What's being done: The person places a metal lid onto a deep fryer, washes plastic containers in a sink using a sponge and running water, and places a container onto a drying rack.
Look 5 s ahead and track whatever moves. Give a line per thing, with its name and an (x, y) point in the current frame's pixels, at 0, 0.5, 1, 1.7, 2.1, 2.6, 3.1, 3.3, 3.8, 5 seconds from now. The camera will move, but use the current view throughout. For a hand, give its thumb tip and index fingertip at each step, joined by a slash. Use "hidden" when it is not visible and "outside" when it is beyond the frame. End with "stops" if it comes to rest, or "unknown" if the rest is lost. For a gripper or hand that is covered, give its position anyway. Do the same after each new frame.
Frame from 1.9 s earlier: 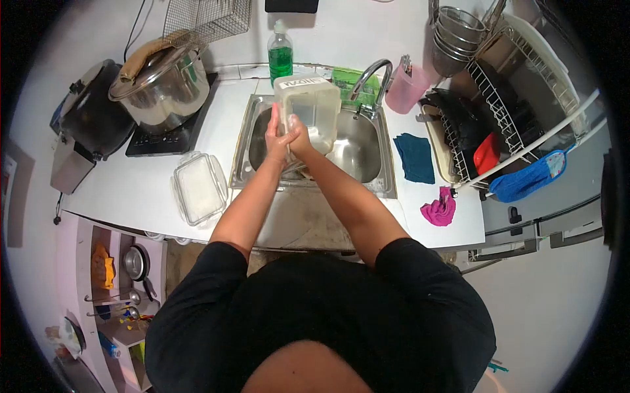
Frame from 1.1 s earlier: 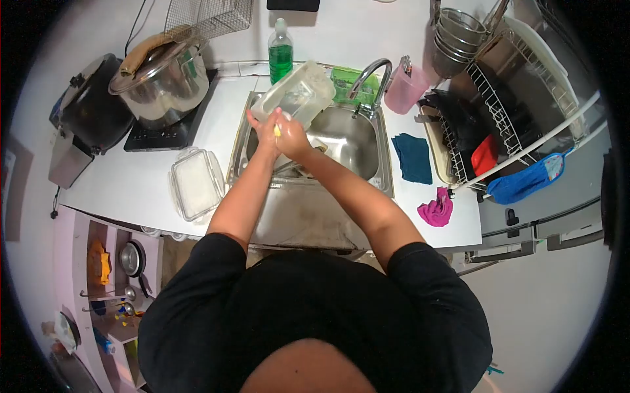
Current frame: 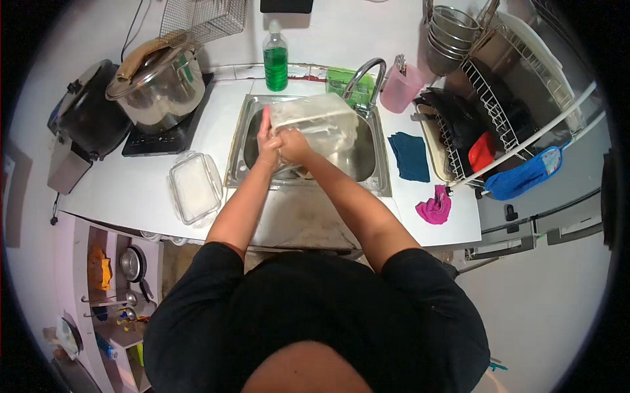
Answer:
translucent plastic container: (314, 126) (312, 136) (319, 137) (296, 136) (303, 138) (316, 143) (305, 124) (303, 143) (310, 153) (315, 142)
yellow sponge: hidden (293, 131) hidden hidden hidden (302, 140) (294, 152) (304, 137) hidden (313, 118)
left hand: (284, 142)/(272, 106) (288, 135)/(272, 118) (292, 149)/(289, 137) (276, 140)/(263, 121) (284, 144)/(271, 115) (292, 147)/(281, 118) (286, 128)/(273, 119) (292, 119)/(279, 103) (300, 118)/(296, 135) (298, 116)/(296, 134)
right hand: (282, 144)/(285, 141) (290, 134)/(290, 132) (299, 140)/(300, 138) (327, 132)/(326, 131) (309, 132)/(310, 130) (308, 133)/(313, 133) (303, 156)/(295, 148) (317, 141)/(304, 134) (310, 119)/(314, 124) (319, 105)/(317, 110)

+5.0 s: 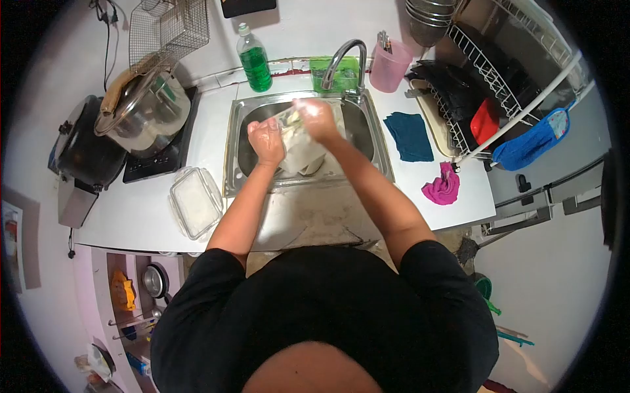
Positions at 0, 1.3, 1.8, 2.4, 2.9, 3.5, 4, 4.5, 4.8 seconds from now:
translucent plastic container: (301, 140) (285, 135) (285, 136) (285, 135) (284, 135) (278, 123) (284, 135) (271, 136) (273, 137)
yellow sponge: (294, 117) (319, 116) (310, 128) (314, 126) (306, 128) (336, 119) (320, 128) (315, 117) (309, 115)
left hand: (277, 118)/(280, 136) (257, 122)/(264, 135) (254, 127)/(263, 136) (255, 125)/(262, 140) (258, 124)/(263, 138) (228, 118)/(236, 131) (266, 126)/(259, 133) (300, 138)/(288, 136) (299, 135)/(291, 130)
right hand: (297, 102)/(297, 108) (323, 107)/(321, 104) (315, 117)/(311, 114) (318, 119)/(314, 117) (313, 118)/(308, 117) (338, 106)/(335, 104) (316, 123)/(315, 116) (316, 118)/(320, 104) (303, 113)/(312, 103)

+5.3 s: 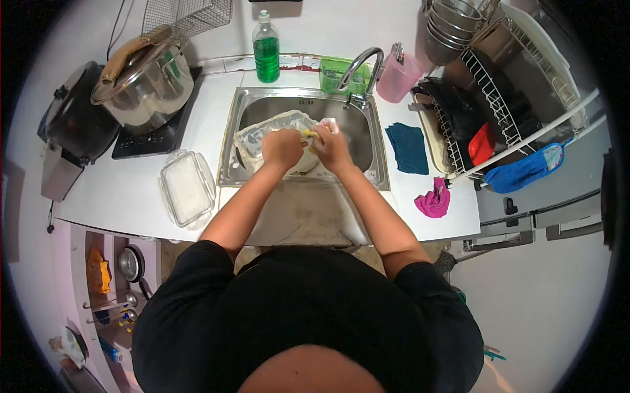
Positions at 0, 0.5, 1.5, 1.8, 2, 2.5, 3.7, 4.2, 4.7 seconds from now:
translucent plastic container: (276, 142) (280, 145) (276, 148) (275, 148) (274, 148) (275, 148) (283, 150) (281, 140) (283, 129)
yellow sponge: (311, 135) (313, 140) (323, 152) (325, 155) (324, 154) (314, 157) (328, 140) (321, 132) (314, 123)
left hand: (306, 144)/(296, 144) (308, 150)/(298, 149) (305, 153)/(294, 149) (306, 154)/(292, 149) (305, 155)/(292, 149) (305, 153)/(292, 147) (284, 140)/(279, 136) (280, 135)/(272, 132) (289, 120)/(276, 117)
right hand: (317, 139)/(315, 131) (319, 146)/(319, 139) (320, 146)/(321, 139) (321, 145)/(320, 139) (318, 145)/(317, 140) (303, 149)/(302, 144) (328, 134)/(321, 126) (321, 130)/(326, 126) (318, 119)/(324, 112)

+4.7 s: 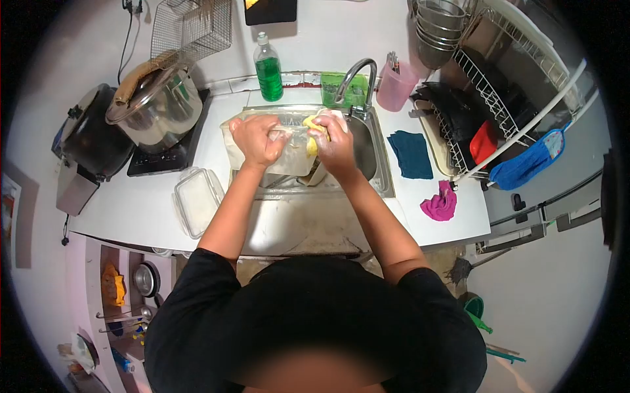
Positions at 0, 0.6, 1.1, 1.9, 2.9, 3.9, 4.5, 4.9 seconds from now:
translucent plastic container: (283, 141) (290, 154) (294, 162) (276, 141) (280, 131) (279, 129) (284, 139) (289, 139)
yellow sponge: (312, 135) (324, 138) (307, 135) (304, 144) (332, 141) (290, 152) (295, 152) (307, 149)
left hand: (288, 133)/(277, 131) (285, 143)/(275, 140) (282, 131)/(289, 146) (285, 141)/(285, 156) (261, 141)/(264, 151) (260, 136)/(271, 149) (254, 135)/(269, 152) (254, 133)/(267, 154)
right hand: (315, 130)/(320, 124) (320, 138)/(325, 133) (316, 145)/(308, 135) (313, 152)/(302, 147) (326, 138)/(329, 128) (298, 151)/(298, 143) (304, 141)/(304, 141) (308, 142)/(308, 143)

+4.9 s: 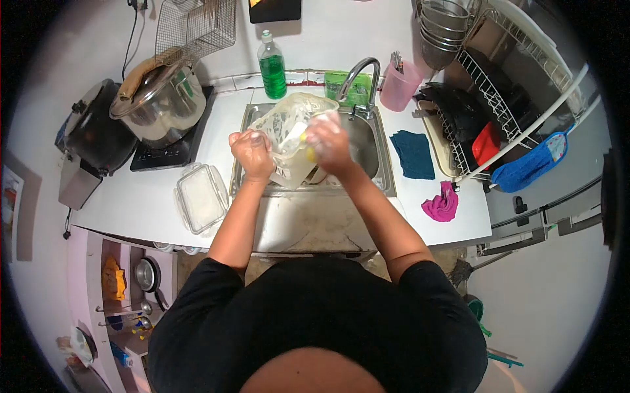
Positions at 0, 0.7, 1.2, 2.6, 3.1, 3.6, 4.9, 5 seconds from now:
translucent plastic container: (290, 136) (289, 144) (276, 131) (270, 139) (271, 132) (272, 133) (271, 130) (269, 128)
yellow sponge: (308, 146) (324, 133) (311, 129) (328, 124) (305, 143) (297, 142) (301, 135) (297, 137)
left hand: (256, 130)/(268, 150) (252, 123)/(255, 139) (305, 144)/(288, 148) (300, 141)/(281, 150) (294, 148)/(278, 143) (285, 140)/(278, 138) (280, 136)/(273, 134) (280, 135)/(273, 134)
right hand: (310, 139)/(309, 140) (329, 140)/(322, 130) (312, 138)/(309, 132) (332, 117)/(334, 111) (309, 136)/(307, 133) (305, 136)/(300, 128) (305, 125)/(304, 121) (303, 128)/(301, 123)

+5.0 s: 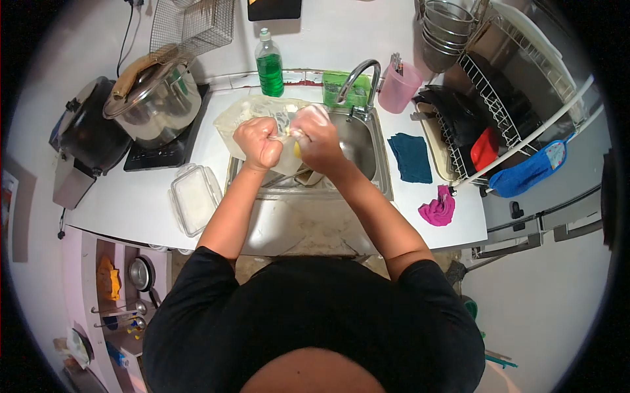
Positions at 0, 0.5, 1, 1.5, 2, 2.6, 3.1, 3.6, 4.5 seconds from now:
yellow sponge: (295, 141) (307, 130) (299, 142) (306, 141) (304, 145) (319, 128) (314, 127) (316, 126) (331, 115)
left hand: (278, 140)/(270, 138) (274, 146)/(268, 141) (277, 146)/(269, 142) (276, 151)/(266, 146) (275, 151)/(265, 146) (271, 152)/(259, 144) stops
right hand: (301, 132)/(299, 128) (314, 121)/(306, 116) (301, 133)/(302, 131) (308, 130)/(305, 129) (305, 133)/(303, 134) (325, 114)/(325, 113) (318, 114)/(317, 112) (323, 112)/(322, 111) (335, 106)/(332, 92)

